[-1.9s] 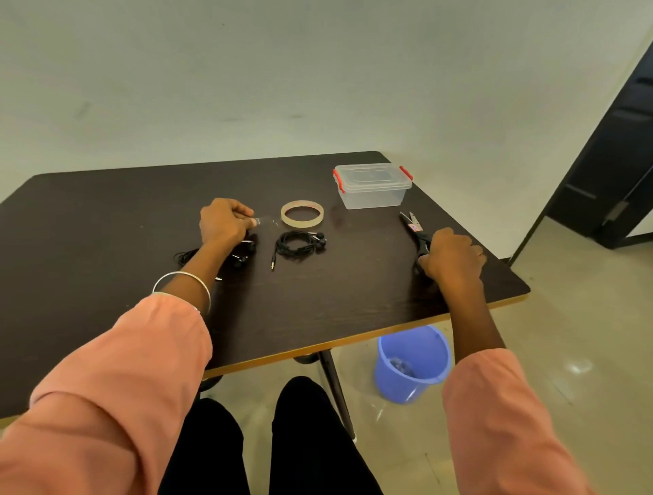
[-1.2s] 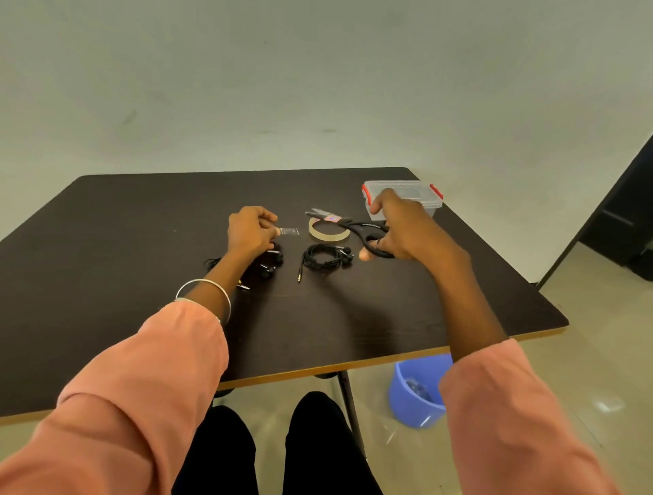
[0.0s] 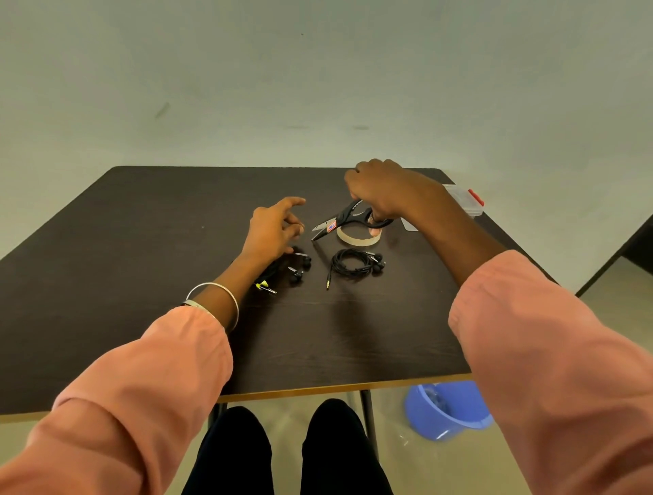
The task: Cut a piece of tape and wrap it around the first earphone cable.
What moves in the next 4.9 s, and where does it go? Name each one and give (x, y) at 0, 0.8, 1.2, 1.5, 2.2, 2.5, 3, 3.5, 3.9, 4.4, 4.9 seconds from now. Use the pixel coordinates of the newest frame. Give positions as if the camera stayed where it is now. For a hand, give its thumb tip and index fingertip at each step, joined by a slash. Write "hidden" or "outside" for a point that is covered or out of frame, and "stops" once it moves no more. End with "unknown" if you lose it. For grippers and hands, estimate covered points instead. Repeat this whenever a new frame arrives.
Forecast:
black-handled scissors: (349, 217) (364, 222) (393, 209) (424, 262) (435, 278) stops
black earphones with yellow tag: (280, 268) (280, 268) (280, 268) (280, 268) (280, 268) (280, 268) (280, 268) (259, 267) (268, 248) (270, 250) (267, 254)
piece of clear tape: hidden (292, 231) (291, 218) (314, 228) (331, 245) (310, 244) (299, 225) (284, 219) (287, 206) (282, 213) (274, 224)
left hand: (298, 227)/(301, 200) (286, 231)/(290, 222) (288, 219)/(291, 202) (311, 231)/(320, 219) (319, 246)/(328, 232) (305, 247)/(318, 231) (222, 227)/(232, 219) (250, 253)/(252, 254) (263, 229)/(273, 228) stops
right hand: (376, 215)/(361, 189) (379, 249)/(381, 204) (390, 230)/(410, 205) (411, 282)/(442, 270) (345, 250)/(347, 249) (308, 237)/(324, 227) (298, 229)/(313, 218) (284, 224)/(298, 209) (284, 210)/(305, 190) (282, 216)/(301, 188) (283, 233)/(280, 196)

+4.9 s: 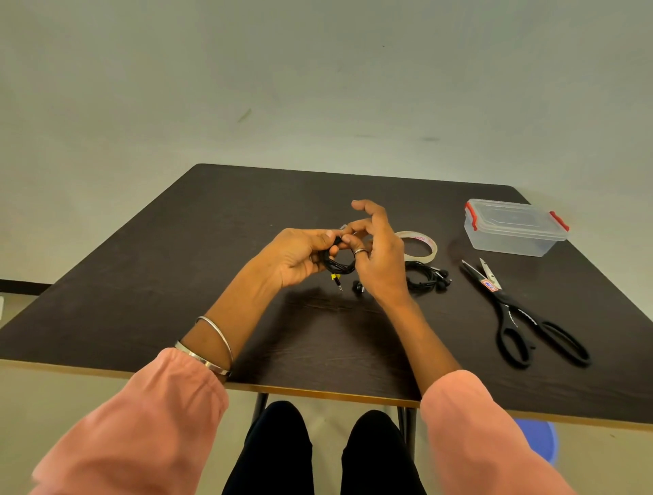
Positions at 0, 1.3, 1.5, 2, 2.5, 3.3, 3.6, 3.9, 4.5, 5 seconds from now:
black earphones with yellow tag: (338, 258) (336, 255) (334, 246) (338, 242) (336, 249) (341, 250) (343, 253) (343, 254) (339, 266) (339, 274)
piece of clear tape: (345, 230) (342, 238) (335, 230) (339, 224) (336, 227) (340, 230) (340, 232) (341, 232) (340, 244) (337, 251)
left hand: (334, 238)/(345, 237) (337, 232)/(340, 229) (330, 228)/(334, 225) (334, 223)/(339, 218) (331, 224)/(338, 219) (331, 226)/(341, 225) (332, 228)/(342, 229) (333, 228)/(342, 230) (331, 241)/(338, 235) (328, 249)/(332, 240)
right hand: (352, 239)/(355, 203) (359, 265)/(344, 226) (359, 260)/(349, 238) (344, 218)/(341, 218) (337, 230)/(337, 223) (341, 251)/(338, 241) (350, 249)/(347, 239) (353, 252)/(350, 240) (356, 275)/(358, 271) (341, 289)/(339, 272)

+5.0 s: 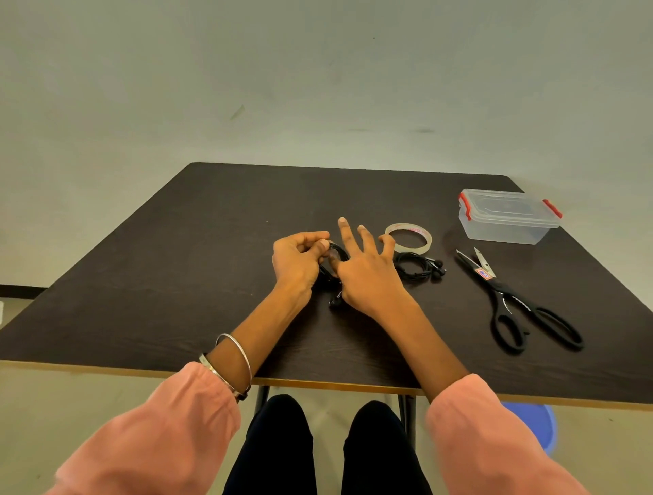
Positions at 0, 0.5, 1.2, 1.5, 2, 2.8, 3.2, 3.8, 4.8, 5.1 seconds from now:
black earphones with yellow tag: (333, 266) (334, 260) (341, 262) (342, 268) (341, 272) (338, 259) (337, 267) (341, 263) (323, 266) (304, 281)
piece of clear tape: (332, 245) (335, 236) (344, 239) (347, 244) (341, 248) (338, 241) (336, 243) (338, 241) (324, 246) (303, 263)
left hand: (322, 244)/(326, 234) (323, 240)/(326, 229) (334, 244)/(339, 233) (339, 251)/(342, 239) (336, 251)/(337, 248) (330, 241)/(331, 237) (327, 240)/(333, 240) (329, 235)/(332, 251) (316, 238)/(317, 247) (295, 256)/(294, 264)
right hand: (337, 282)/(335, 265) (354, 228)/(352, 230) (350, 239)/(355, 225) (357, 239)/(365, 219) (344, 254)/(349, 203) (353, 227)/(354, 219) (338, 247)/(338, 244) (344, 247)/(351, 238) (331, 251)/(331, 248) (324, 271)/(323, 264)

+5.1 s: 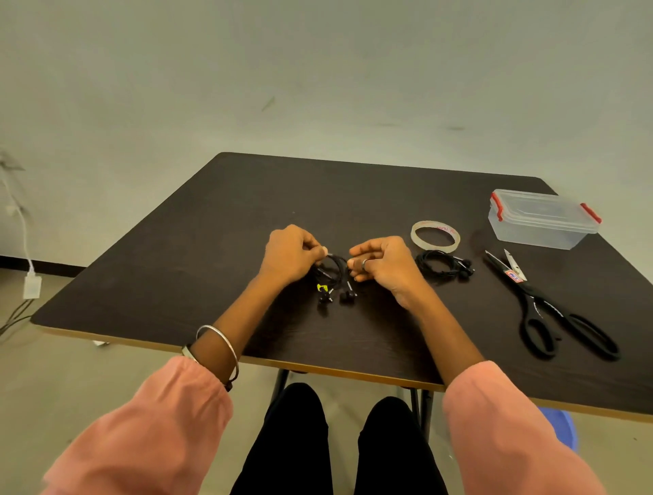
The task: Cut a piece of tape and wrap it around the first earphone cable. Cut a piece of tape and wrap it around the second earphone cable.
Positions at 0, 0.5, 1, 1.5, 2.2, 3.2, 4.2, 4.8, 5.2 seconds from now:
roll of clear tape: (435, 236) (435, 236) (437, 233) (435, 231) (442, 242) (434, 245) (431, 249) (443, 250) (446, 248)
black earphones with yellow tag: (331, 272) (313, 265) (308, 267) stops
piece of clear tape: (331, 255) (310, 251) stops
left hand: (323, 247)/(321, 255) (303, 235)/(299, 245) (393, 232)/(389, 226) (407, 234)/(403, 236) (409, 239)/(386, 252) (404, 240)/(399, 242) (402, 243)/(402, 246) (396, 238)/(396, 244) (394, 238)/(395, 243)
right hand: (351, 263)/(350, 256) (353, 260)/(350, 254) (433, 226)/(433, 223) (420, 244)/(419, 239) (431, 255)/(429, 249) (409, 249)/(407, 247) (409, 250)/(408, 250) (430, 258)/(421, 242) (441, 261)/(425, 243)

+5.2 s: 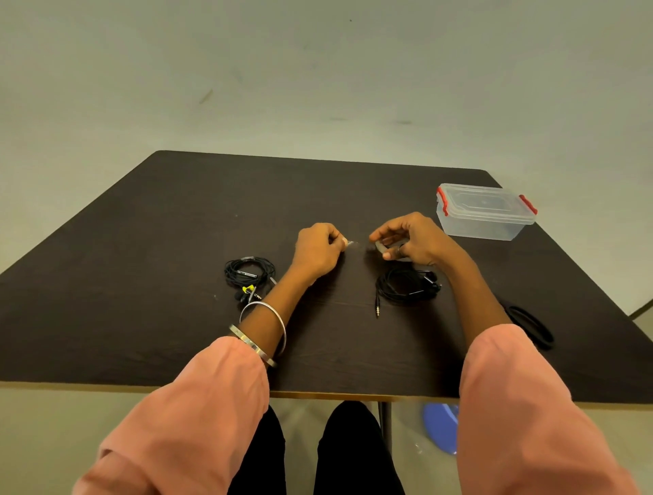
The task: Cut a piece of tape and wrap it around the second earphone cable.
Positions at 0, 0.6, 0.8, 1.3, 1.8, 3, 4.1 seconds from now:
black-handled scissors: (515, 316) (477, 292) (475, 292) (477, 282) (421, 256) (395, 238) (420, 250)
left hand: (341, 238)/(342, 243) (341, 242)/(344, 246) (345, 241)/(346, 241) (345, 243)/(346, 242) (335, 238)/(343, 239) (337, 236)/(345, 235) (354, 243)/(365, 249)
right hand: (388, 260)/(372, 242) (468, 321)/(496, 306) (474, 322)/(499, 282) (479, 301)/(507, 285) (441, 287)/(442, 234) (437, 222)/(418, 209) (411, 262)/(434, 228)

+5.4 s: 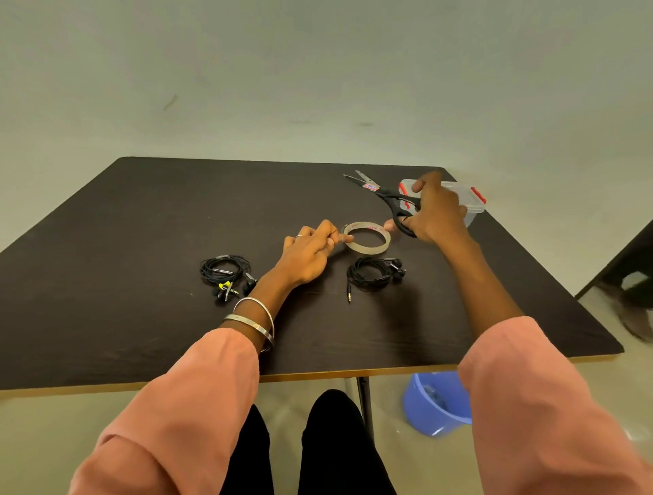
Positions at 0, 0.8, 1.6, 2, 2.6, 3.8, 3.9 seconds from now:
black-handled scissors: (387, 196) (442, 276) stops
plain black coiled earphones: (371, 272) (371, 272) (371, 272) (374, 273) (351, 261) (330, 255) (330, 254)
piece of clear tape: (342, 234) (337, 234) (355, 238) (379, 228) (356, 235) (334, 233) (333, 232)
left hand: (328, 239)/(337, 245) (323, 232)/(331, 233) (346, 237)/(351, 237) (369, 256)/(359, 253) (346, 243)/(348, 237) (328, 234)/(332, 226) (327, 233)/(329, 223)
right hand: (392, 222)/(417, 189) (405, 252)/(413, 252) (360, 238)/(363, 212) (379, 226)/(384, 206) (360, 235)/(367, 207) (340, 247)/(340, 200) (338, 248)/(343, 199)

